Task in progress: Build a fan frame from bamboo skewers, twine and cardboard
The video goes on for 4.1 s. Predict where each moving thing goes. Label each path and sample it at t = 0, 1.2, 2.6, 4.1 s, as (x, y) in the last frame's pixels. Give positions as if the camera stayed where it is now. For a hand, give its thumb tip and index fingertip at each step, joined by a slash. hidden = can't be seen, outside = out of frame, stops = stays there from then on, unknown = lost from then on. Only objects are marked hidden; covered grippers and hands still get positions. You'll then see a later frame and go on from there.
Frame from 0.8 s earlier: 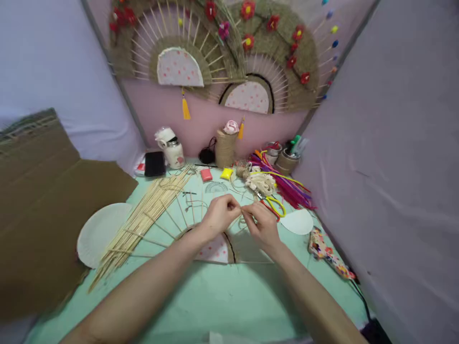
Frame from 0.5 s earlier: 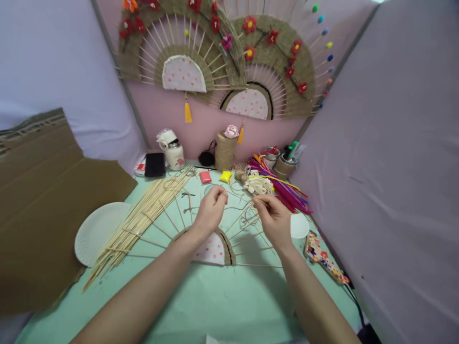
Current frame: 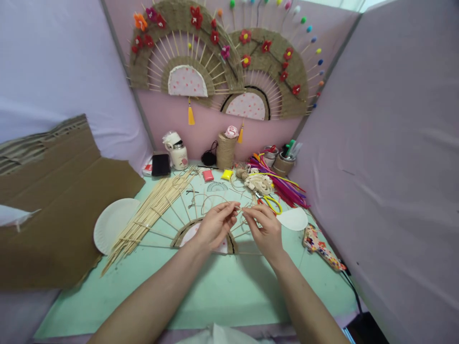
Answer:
length of jute twine: (241, 209) (241, 211) (272, 174) (231, 229)
left hand: (239, 203)/(239, 204) (190, 190)/(190, 193) (151, 184)/(158, 185) (231, 227)/(228, 229)
right hand: (247, 215)/(241, 211) (265, 218)/(265, 220) (307, 165)/(305, 166) (234, 231)/(235, 235)

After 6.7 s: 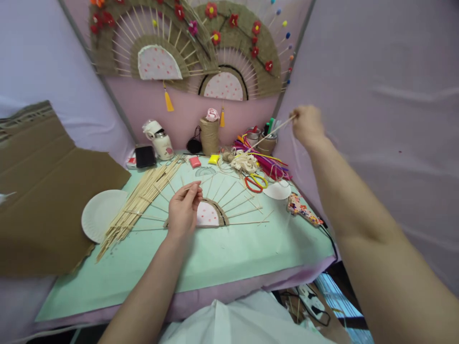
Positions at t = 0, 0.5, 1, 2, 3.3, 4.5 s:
length of jute twine: (252, 147) (240, 199) (238, 206) (238, 206) (236, 206) (232, 203)
floral-patterned hot glue gun: (302, 208) (302, 208) (302, 208) (308, 207) (268, 224) (260, 224)
left hand: (199, 183)/(199, 182) (239, 201)/(239, 198) (234, 206)/(234, 206) (226, 200)/(226, 198) (226, 207)/(228, 206) (219, 203)/(219, 202)
right hand: (291, 118)/(290, 123) (244, 201)/(238, 185) (251, 208)/(246, 206) (313, 217)/(309, 207) (271, 235)/(276, 247) (261, 236)/(259, 234)

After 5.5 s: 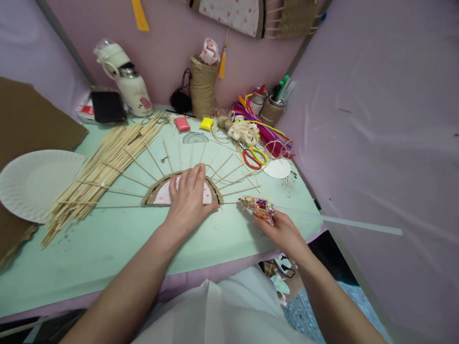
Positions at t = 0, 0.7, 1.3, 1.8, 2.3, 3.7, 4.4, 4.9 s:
semicircular cardboard fan frame with skewer ribs: (179, 188) (178, 187) (177, 187) (176, 187) (177, 187) (180, 187) (172, 179) (172, 173)
floral-patterned hot glue gun: (260, 207) (258, 199) (253, 196) (253, 196) (253, 197) (261, 205) (261, 212) (258, 204)
left hand: (213, 200)/(206, 165) (211, 200)/(204, 171) (209, 200)/(203, 171) (209, 200)/(203, 172) (209, 202)/(204, 172) (212, 205)/(208, 174) (190, 190)/(200, 168) (188, 178)/(199, 161)
right hand: (256, 216)/(254, 218) (254, 206)/(258, 217) (251, 205)/(259, 217) (250, 204)/(259, 218) (251, 204)/(259, 217) (256, 214)/(251, 215) (255, 218)/(252, 218) (250, 209)/(249, 208)

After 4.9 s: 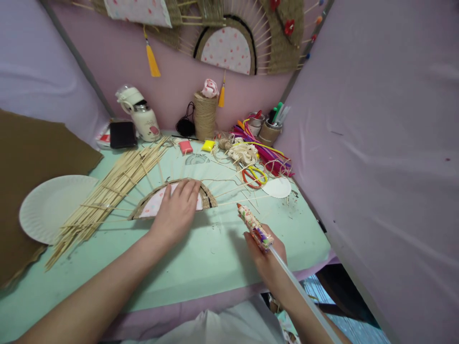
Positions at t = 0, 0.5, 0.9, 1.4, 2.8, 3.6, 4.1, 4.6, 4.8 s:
semicircular cardboard fan frame with skewer ribs: (172, 196) (170, 196) (169, 196) (165, 188) (187, 158) (185, 153) (180, 157) (177, 167) (184, 174)
length of jute twine: (224, 181) (224, 181) (224, 181) (224, 181) (224, 181) (224, 181) (224, 181) (224, 181) (260, 155)
floral-patterned hot glue gun: (256, 227) (252, 226) (252, 225) (257, 210) (285, 186) (325, 182) (305, 192) (299, 219) (346, 256)
left hand: (188, 201)/(198, 183) (188, 200)/(199, 184) (187, 200)/(199, 184) (181, 191)/(195, 171) (179, 177)/(201, 152) (180, 172)/(198, 144) (187, 164)/(194, 138) (193, 177)/(206, 147) (197, 185)/(215, 158)
right hand: (248, 234)/(247, 232) (247, 231)/(247, 235) (247, 230)/(248, 235) (247, 214)/(250, 220) (252, 188)/(251, 174) (266, 181)/(254, 180) (288, 200)/(279, 199) (294, 206)/(293, 194) (274, 173)/(272, 150)

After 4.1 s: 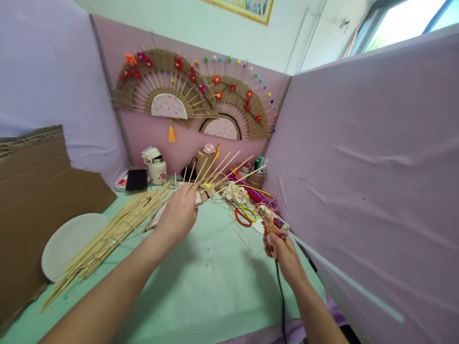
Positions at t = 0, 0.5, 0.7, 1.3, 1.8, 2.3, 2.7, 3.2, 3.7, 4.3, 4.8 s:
semicircular cardboard fan frame with skewer ribs: (186, 198) (184, 205) (189, 211) (174, 206) (171, 208) (165, 212) (164, 213) (167, 214) (166, 220) (174, 220) (177, 222)
length of jute twine: (217, 217) (217, 217) (247, 196) (267, 171) (262, 175) (242, 191) (231, 206) (225, 210) (229, 210) (225, 216) (222, 221)
floral-patterned hot glue gun: (273, 223) (281, 250) (287, 252) stops
left hand: (191, 204)/(198, 184) (195, 213)/(206, 191) (198, 219)/(212, 198) (183, 213)/(198, 194) (186, 207)/(199, 193) (184, 210)/(196, 197) (184, 211)/(200, 194) (189, 216)/(210, 203) (192, 221)/(208, 210) (217, 220)/(216, 226) (222, 214)/(213, 232)
right hand: (269, 232)/(264, 232) (280, 240)/(278, 230) (252, 209)/(251, 193) (277, 178)/(280, 178) (269, 176)/(270, 171) (243, 193)/(242, 190) (231, 213)/(230, 209) (226, 211)/(226, 212) (234, 206)/(233, 210) (233, 215)/(232, 215) (227, 223)/(227, 227)

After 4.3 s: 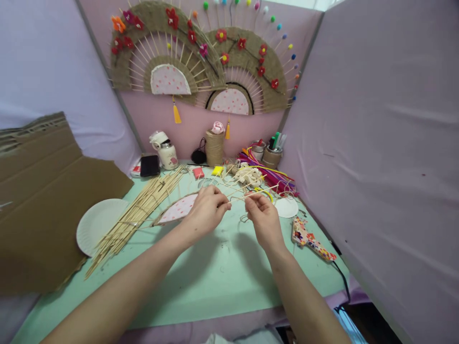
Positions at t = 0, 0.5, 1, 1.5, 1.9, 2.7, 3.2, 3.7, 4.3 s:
semicircular cardboard fan frame with skewer ribs: (185, 204) (187, 206) (187, 208) (186, 211) (185, 214) stops
length of jute twine: (238, 199) (237, 204) (235, 207) (233, 211) (231, 217) (232, 220) (233, 220) (237, 219) (238, 220)
left hand: (229, 203)/(229, 210) (234, 197)/(226, 215) (234, 201)/(223, 219) (232, 205)/(222, 224) (231, 212)/(221, 230) (232, 217)/(224, 231) (230, 214)/(230, 220) (237, 214)/(235, 225) (231, 217)/(235, 223)
right hand: (246, 198)/(245, 198) (240, 207)/(240, 211) (236, 212)/(237, 217) (237, 211)/(237, 214) (238, 213)/(237, 217) (235, 215)/(238, 219) (237, 215)/(238, 219) (238, 214)/(239, 219) (245, 221)/(244, 218)

